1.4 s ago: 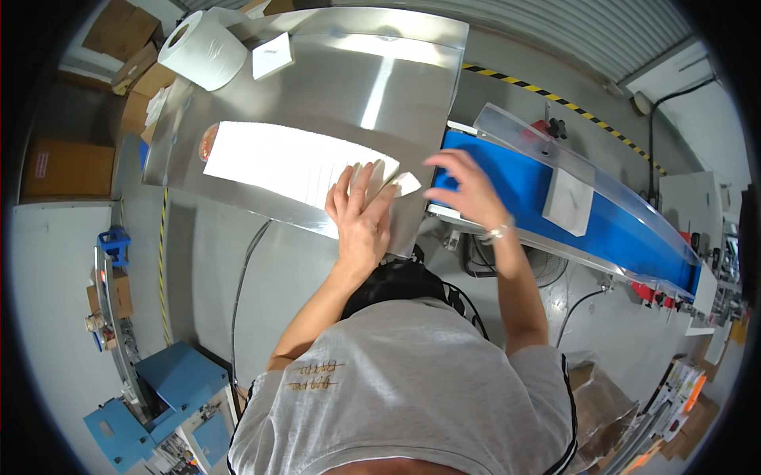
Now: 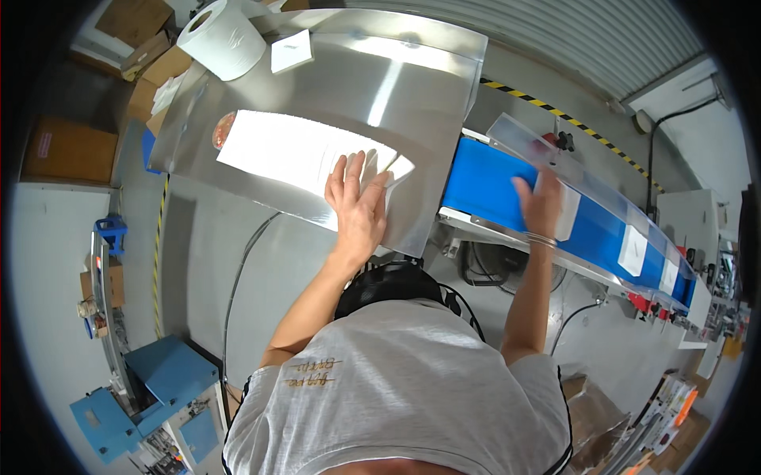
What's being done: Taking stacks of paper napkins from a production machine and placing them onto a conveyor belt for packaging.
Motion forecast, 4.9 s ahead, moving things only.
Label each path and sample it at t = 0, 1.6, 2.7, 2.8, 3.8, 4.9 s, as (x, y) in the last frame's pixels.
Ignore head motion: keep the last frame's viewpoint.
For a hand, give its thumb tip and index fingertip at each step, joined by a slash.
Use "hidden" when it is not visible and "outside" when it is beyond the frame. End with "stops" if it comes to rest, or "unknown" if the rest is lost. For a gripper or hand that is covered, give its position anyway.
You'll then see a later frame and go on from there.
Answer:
long row of white napkins: (309, 154) (299, 152) (287, 150) stops
white napkin stack: (562, 210) (658, 268) hidden hidden hidden hidden
white napkin stack: hidden (383, 165) (591, 218) stops
white napkin stack: hidden hidden (342, 168) (396, 171) (644, 238) (644, 238)
white napkin stack: hidden hidden hidden hidden (479, 175) (608, 222)
left hand: (377, 193)/(385, 176) (357, 189)/(363, 171) (342, 181)/(342, 158) (336, 180)/(336, 158) (329, 175)/(330, 154) (324, 170)/(325, 151)
right hand: (517, 180)/(536, 164) (483, 173)/(498, 154) (411, 169)/(416, 157) (446, 160)/(450, 164) (503, 168)/(512, 174) (518, 171)/(528, 178)

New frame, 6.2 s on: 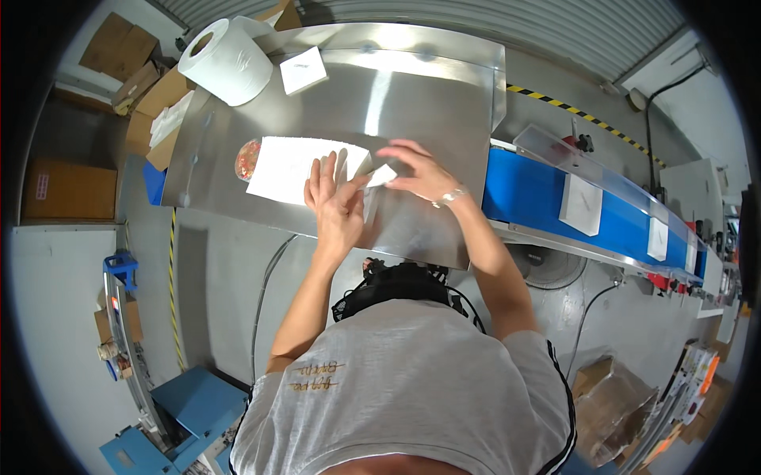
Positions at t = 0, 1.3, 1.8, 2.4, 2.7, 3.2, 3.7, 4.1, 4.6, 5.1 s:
long row of white napkins: (307, 171) (302, 172) (299, 169) (298, 172) (293, 168) stops
white napkin stack: (379, 179) (684, 266) (684, 266) (684, 266) (684, 266) (684, 266) (684, 266) hidden hidden hidden
white napkin stack: hidden (495, 184) (630, 246) (630, 246) (630, 246) (630, 246) (630, 246) (630, 246) (630, 246) hidden
white napkin stack: hidden hidden (328, 183) (530, 195) (566, 217) stops
white napkin stack: hidden hidden hidden hidden (286, 185) (510, 181) (621, 245) stops
white napkin stack: hidden hidden hidden hidden hidden hidden (224, 187) (489, 178) (622, 264) (622, 264)
white napkin stack: hidden hidden hidden hidden hidden hidden hidden hidden (273, 180) (497, 179)
left hand: (357, 196)/(363, 177) (331, 192)/(332, 172) (338, 191)/(341, 175) (324, 187)/(326, 169) (331, 188)/(332, 172) (313, 182)/(314, 163) (321, 184)/(318, 166) (302, 181)/(302, 163) (310, 185)/(313, 171) (294, 178)/(295, 162)
right hand: (394, 184)/(390, 157) (517, 170)/(521, 175) (371, 178)/(366, 153) (518, 169)/(535, 160) (360, 173)/(356, 147) (533, 174)/(547, 173) (352, 170)/(351, 149) (516, 173)/(525, 170) (346, 174)/(341, 149) (519, 170)/(527, 167)

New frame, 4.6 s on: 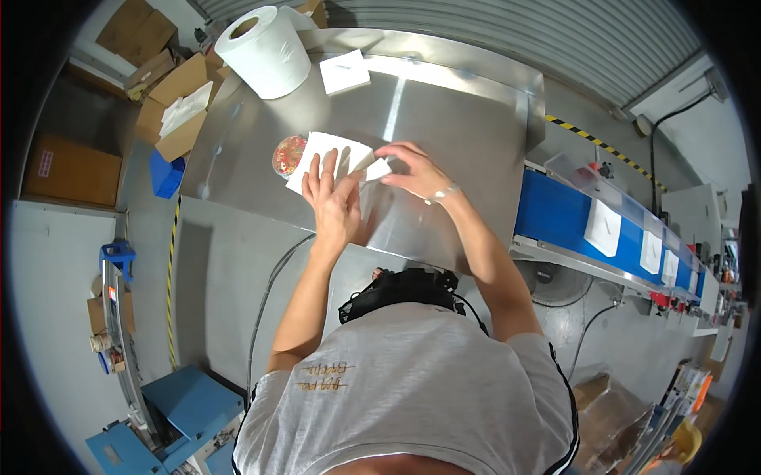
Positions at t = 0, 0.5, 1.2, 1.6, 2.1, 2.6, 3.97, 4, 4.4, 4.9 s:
long row of white napkins: (328, 165) (332, 167) (324, 162) (330, 165) (326, 157) (327, 167) (452, 209) (453, 208) (444, 199) (447, 203)
white napkin stack: (377, 172) (532, 196) (622, 233) (622, 233) (622, 233) (622, 233) hidden hidden hidden hidden
white napkin stack: hidden hidden (389, 180) (553, 205) (693, 278) stops
white napkin stack: hidden hidden hidden hidden (359, 171) (552, 204) (670, 263) stops
white napkin stack: hidden hidden hidden hidden hidden hidden (594, 221) (601, 225) (609, 226) (609, 226)
white napkin stack: hidden hidden hidden hidden hidden hidden hidden hidden (494, 214) (541, 214)
left hand: (353, 187)/(358, 173) (336, 178)/(339, 162) (336, 178)/(332, 158) (330, 178)/(335, 161) (335, 177)/(329, 156) (319, 177)/(322, 159) (437, 221)/(443, 200) (437, 221)/(444, 202) (439, 224)/(449, 207) (427, 219)/(441, 208)
right hand: (388, 180)/(385, 154) (542, 189)/(548, 186) (402, 167)/(407, 159) (563, 193)/(580, 193) (375, 169)/(379, 155) (562, 190)/(577, 189) (587, 207)/(603, 204) (579, 205)/(596, 199) (467, 223)/(470, 195) (540, 197)/(541, 197)

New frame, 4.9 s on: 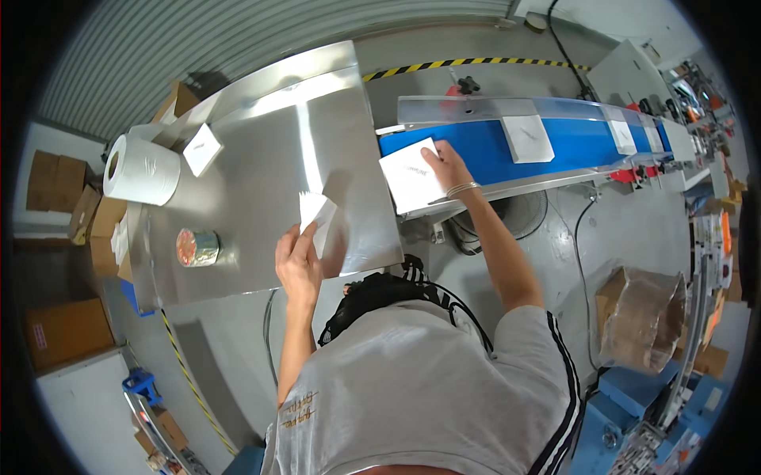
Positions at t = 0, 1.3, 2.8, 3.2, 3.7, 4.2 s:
long row of white napkins: (316, 217) (502, 137) hidden hidden hidden hidden
white napkin stack: (413, 175) (612, 144) (612, 144) hidden hidden hidden
left hand: (306, 241)/(311, 225) (407, 193)/(406, 176) (385, 224)/(391, 224) (385, 227)/(392, 228) (418, 417)/(423, 414) (440, 461)/(443, 461)
right hand: (422, 153)/(428, 151) (517, 127)/(523, 128) outside outside outside outside

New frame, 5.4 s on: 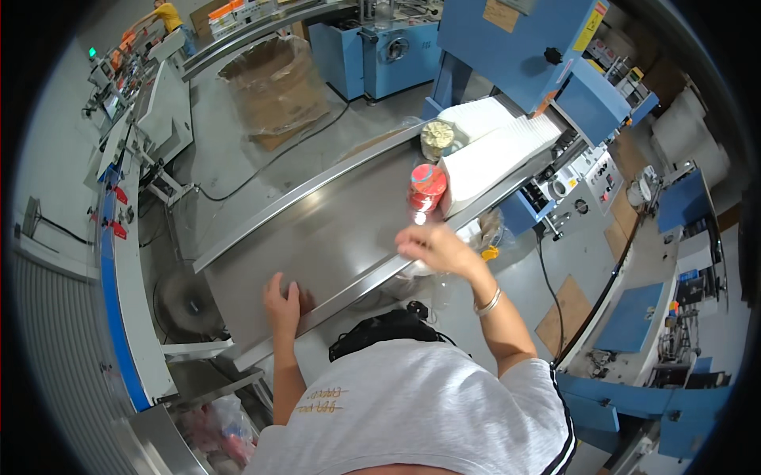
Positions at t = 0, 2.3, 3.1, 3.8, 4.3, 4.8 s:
left hand: (293, 284)/(282, 272) (410, 150)/(386, 137) (346, 258)/(343, 263) (349, 250)/(348, 255) stops
right hand: (404, 247)/(402, 238) (444, 234)/(441, 222) (387, 248)/(385, 241) (388, 239)/(384, 233) stops

